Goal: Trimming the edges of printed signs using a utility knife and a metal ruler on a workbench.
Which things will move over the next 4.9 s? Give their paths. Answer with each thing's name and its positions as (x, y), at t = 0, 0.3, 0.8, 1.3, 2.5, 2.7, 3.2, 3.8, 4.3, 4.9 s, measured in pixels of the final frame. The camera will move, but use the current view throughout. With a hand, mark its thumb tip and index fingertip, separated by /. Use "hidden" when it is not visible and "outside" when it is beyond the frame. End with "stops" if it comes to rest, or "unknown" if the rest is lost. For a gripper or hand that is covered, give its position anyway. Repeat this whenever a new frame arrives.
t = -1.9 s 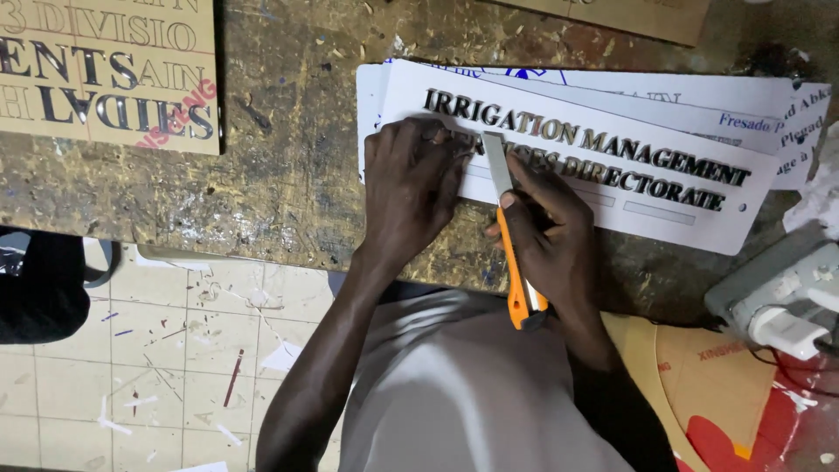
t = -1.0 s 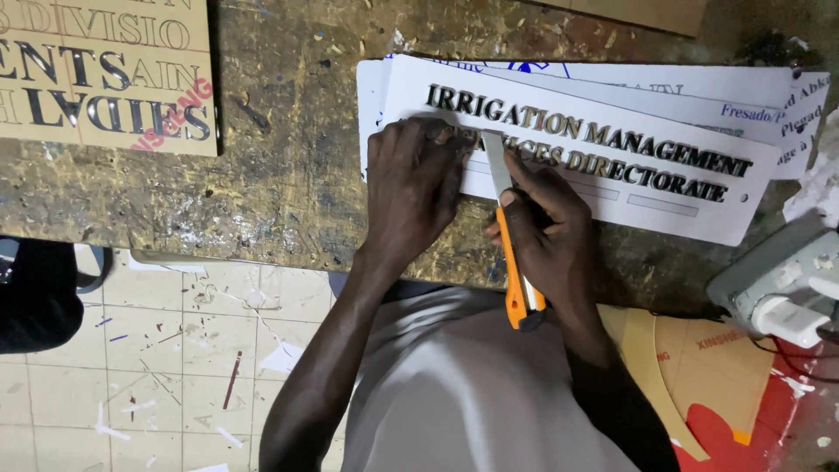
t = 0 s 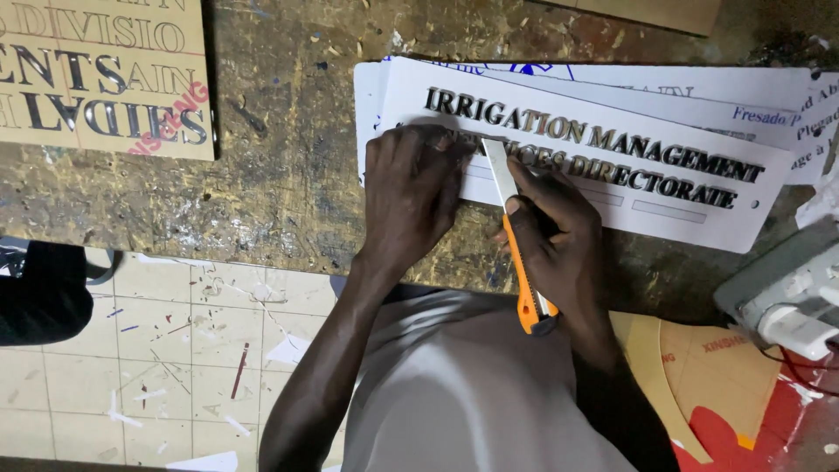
orange utility knife: (519, 239) (536, 225) (541, 186) (541, 185) (543, 190) (543, 186) (550, 180) (556, 186) (557, 185) (537, 181)
left hand: (456, 168)/(469, 150) (453, 170)/(467, 153) (457, 167)/(468, 151) (455, 169)/(469, 153) (458, 181)/(475, 157) (454, 180)/(474, 151) (462, 148)/(481, 140) (459, 151)/(467, 151) (440, 36)/(455, 29) (419, 136)/(436, 123)
right hand: (514, 207)/(512, 156) (525, 203)/(512, 156) (548, 175)/(518, 135) (549, 177)/(516, 138) (540, 181)/(511, 144) (549, 179)/(517, 135) (554, 179)/(528, 136) (557, 174)/(541, 132) (561, 177)/(555, 138) (538, 184)/(526, 144)

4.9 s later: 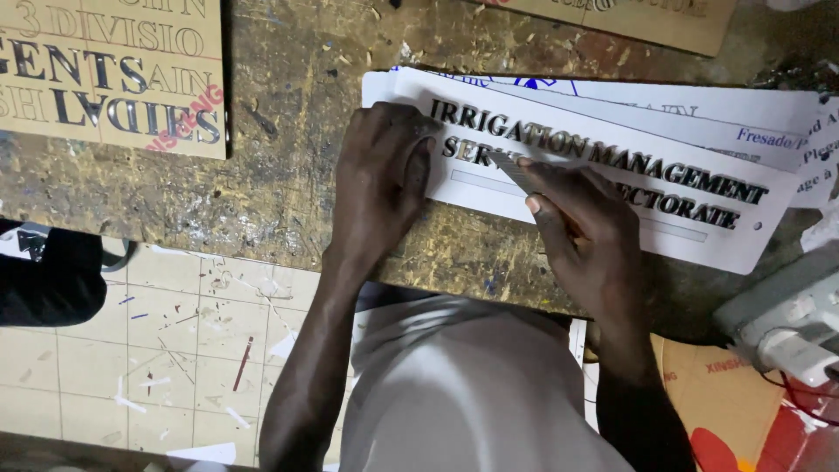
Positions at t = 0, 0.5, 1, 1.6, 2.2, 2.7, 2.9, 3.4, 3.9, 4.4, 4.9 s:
orange utility knife: (535, 194) (515, 211) (511, 213) (519, 214) (519, 210) (504, 225) stops
left hand: (422, 145)/(438, 133) (457, 188)/(463, 176) (421, 157)/(421, 152) (438, 180)/(441, 164) (418, 170)/(444, 147) (463, 189)/(464, 141) (463, 187)/(460, 147) stops
right hand: (536, 196)/(526, 158) (520, 206)/(496, 172) (523, 238)/(500, 175) (498, 222)/(518, 209) (520, 229)/(509, 173) (506, 231)/(487, 185) (504, 231)/(488, 185) (506, 232)/(490, 185) (506, 234)/(490, 185) (500, 232)/(486, 184) (502, 238)/(489, 191)

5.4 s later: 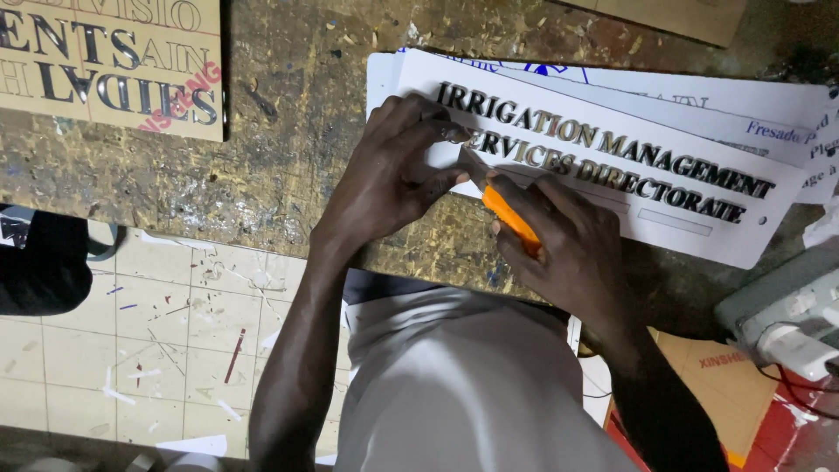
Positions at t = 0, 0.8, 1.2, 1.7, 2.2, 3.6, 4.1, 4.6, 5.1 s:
orange utility knife: (509, 215) (508, 215) (509, 214) (506, 216) (510, 217) (516, 214) (528, 203) (535, 204) (550, 190)
left hand: (468, 177)/(468, 134) (466, 176)/(461, 137) (470, 175)/(468, 133) (470, 173)/(467, 136) (471, 175)/(468, 151) (434, 160)/(469, 141) (444, 143)/(483, 121) (453, 137)/(502, 110) (484, 86)/(513, 86)
right hand: (504, 229)/(495, 175) (501, 228)/(494, 176) (502, 226)/(495, 174) (503, 228)/(493, 176) (504, 226)/(499, 177) (504, 219)/(507, 175) (507, 210)/(515, 158) (515, 212)/(523, 162) (530, 199)/(537, 145)

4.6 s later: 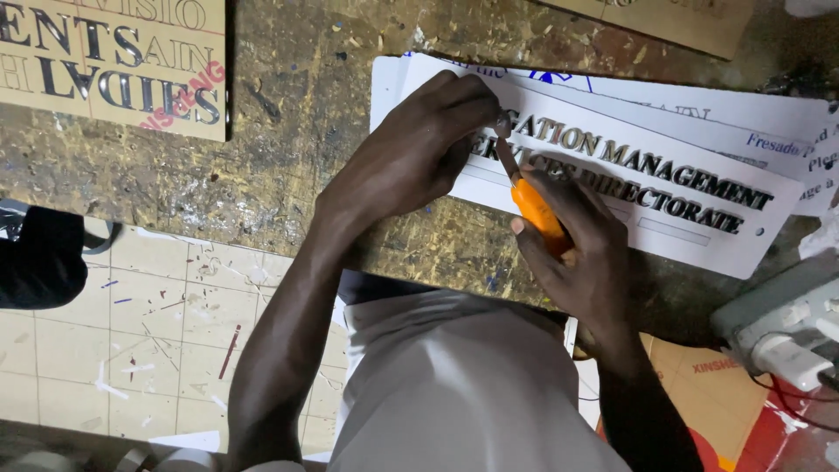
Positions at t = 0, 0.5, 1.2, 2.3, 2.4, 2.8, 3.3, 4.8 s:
orange utility knife: (537, 212) (552, 200) (532, 217) (549, 215) (546, 218) (512, 223) (490, 224) (491, 230)
left hand: (457, 144)/(507, 119) (489, 94)/(518, 96) (444, 121)/(465, 111) (474, 126)/(466, 120) (465, 87)/(464, 80) (471, 66)/(454, 61) (454, 159)/(472, 126) (461, 177)/(480, 153)
right hand: (517, 220)/(526, 171) (532, 207)/(541, 155) (508, 230)/(520, 173) (528, 230)/(543, 177) (527, 231)/(541, 180) (490, 239)/(505, 185) (469, 236)/(486, 189) (473, 236)/(489, 196)

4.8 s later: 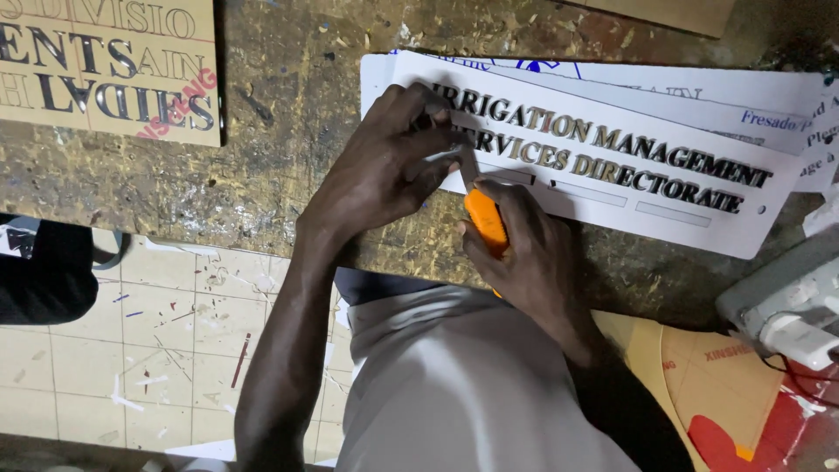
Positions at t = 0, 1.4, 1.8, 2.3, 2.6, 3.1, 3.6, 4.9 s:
orange utility knife: (486, 220) (534, 185) (498, 214) (485, 213) (479, 216) (470, 220) (469, 219) (525, 210)
left hand: (453, 169)/(470, 143) (434, 60)/(478, 15) (435, 76)/(429, 78) (433, 136)/(454, 125) (441, 157)/(454, 133) (455, 150)/(461, 137) (455, 151)/(461, 138) (460, 133)/(469, 125)
right hand: (469, 227)/(482, 186) (513, 190)/(519, 141) (477, 227)/(490, 181) (465, 226)/(482, 181) (456, 221)/(480, 192) (440, 220)/(474, 190) (446, 217)/(473, 192) (503, 205)/(530, 177)

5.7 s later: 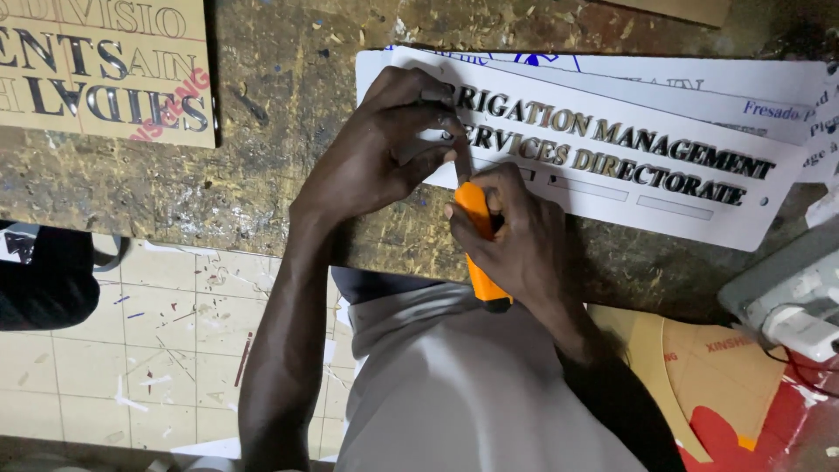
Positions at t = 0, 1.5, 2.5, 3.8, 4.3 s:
orange utility knife: (476, 220) (460, 226) (456, 227) (497, 211) (529, 202)
right hand: (451, 214)/(479, 190) (429, 215)/(467, 191) (425, 214)/(464, 189) (471, 210)/(498, 181) (511, 198)/(534, 169)

